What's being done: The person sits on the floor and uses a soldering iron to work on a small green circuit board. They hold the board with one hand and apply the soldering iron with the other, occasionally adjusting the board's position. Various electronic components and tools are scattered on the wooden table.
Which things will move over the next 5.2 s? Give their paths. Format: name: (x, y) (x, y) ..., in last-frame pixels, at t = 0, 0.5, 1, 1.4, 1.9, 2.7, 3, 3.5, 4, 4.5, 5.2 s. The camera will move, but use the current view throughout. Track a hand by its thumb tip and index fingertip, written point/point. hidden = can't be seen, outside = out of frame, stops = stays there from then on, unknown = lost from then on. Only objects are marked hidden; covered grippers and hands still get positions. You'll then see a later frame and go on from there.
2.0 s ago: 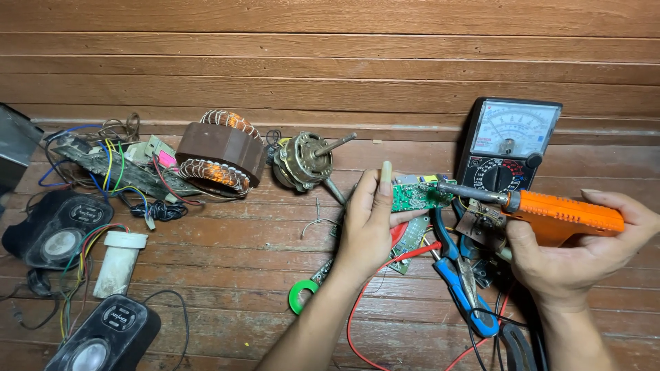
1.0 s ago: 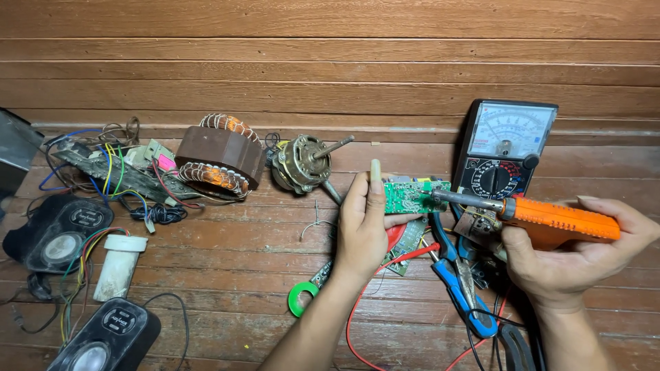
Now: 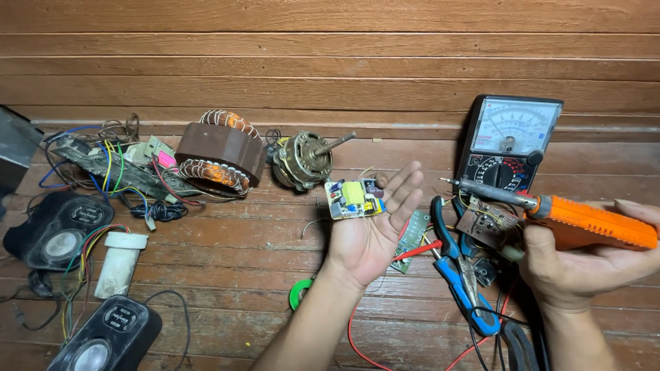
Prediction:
small green circuit board: (355, 198) (343, 193) (350, 195) (346, 197) (351, 198) (412, 192) (413, 194) (416, 197) (418, 199) (421, 201) (417, 196)
orange soldering iron: (563, 216) (563, 217) (561, 217) (562, 217) (561, 217) (533, 210) (531, 209) (524, 209) (522, 211) (523, 213) (526, 214)
left hand: (364, 177)/(406, 168) (341, 174)/(382, 152) (339, 172)/(379, 155) (347, 174)/(374, 181) (331, 173)/(377, 186) (376, 182)/(373, 158) (376, 181)/(375, 159) (381, 182)/(396, 172) (383, 183)/(400, 184) (390, 185)/(400, 199) (391, 188)/(407, 187)
right hand: (538, 220)/(626, 209) (541, 217)/(623, 208) (539, 218)/(624, 209) (534, 224)/(622, 210) (538, 219)/(621, 211) (519, 218)/(587, 199) (518, 216)/(586, 197) (515, 219)/(574, 198) (516, 220)/(573, 199) (514, 223)/(576, 201) (520, 223)/(582, 203)

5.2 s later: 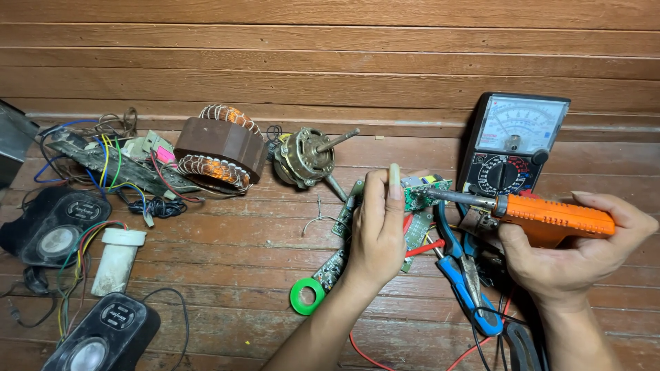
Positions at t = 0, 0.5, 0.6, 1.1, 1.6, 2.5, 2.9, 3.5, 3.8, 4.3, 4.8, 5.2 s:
orange soldering iron: (529, 212) (530, 217) (529, 217) (528, 214) (532, 210) (548, 200) (546, 202) (557, 203) (558, 205) (555, 203) (545, 200) (543, 198)
left hand: (394, 185)/(410, 185) (394, 188)/(407, 174) (393, 188)/(406, 175) (386, 182)/(392, 199) (391, 184)/(396, 204) (378, 174)/(393, 155) (393, 174)/(391, 167) (406, 185)/(395, 153) (406, 185)/(406, 156) (398, 180)/(398, 154) (403, 183)/(404, 157) (402, 185)/(404, 158)
right hand: (522, 222)/(586, 202) (517, 222)/(589, 209) (520, 223)/(589, 209) (518, 221)/(586, 204) (521, 220)/(589, 197) (529, 210)/(602, 190) (530, 212)/(602, 192) (537, 212)/(611, 195) (536, 212)/(612, 194) (543, 216)/(610, 194) (533, 214)/(601, 190) (534, 210)/(597, 186)

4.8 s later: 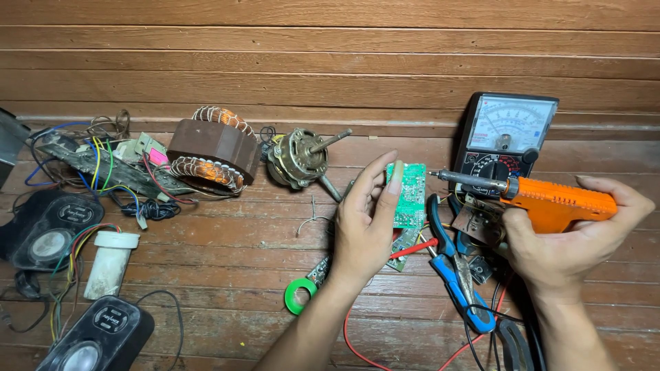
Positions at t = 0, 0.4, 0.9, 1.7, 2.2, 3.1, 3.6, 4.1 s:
orange soldering iron: (536, 197) (534, 195) (531, 194) (538, 193) (537, 193) (533, 193) (524, 189) (523, 190)
right hand: (524, 210)/(590, 186) (526, 207)/(586, 183) (523, 204)/(581, 183) (527, 204)/(585, 182) (525, 204)/(586, 181) (519, 202)/(584, 181) (515, 200)/(574, 182) (514, 201)/(576, 184)

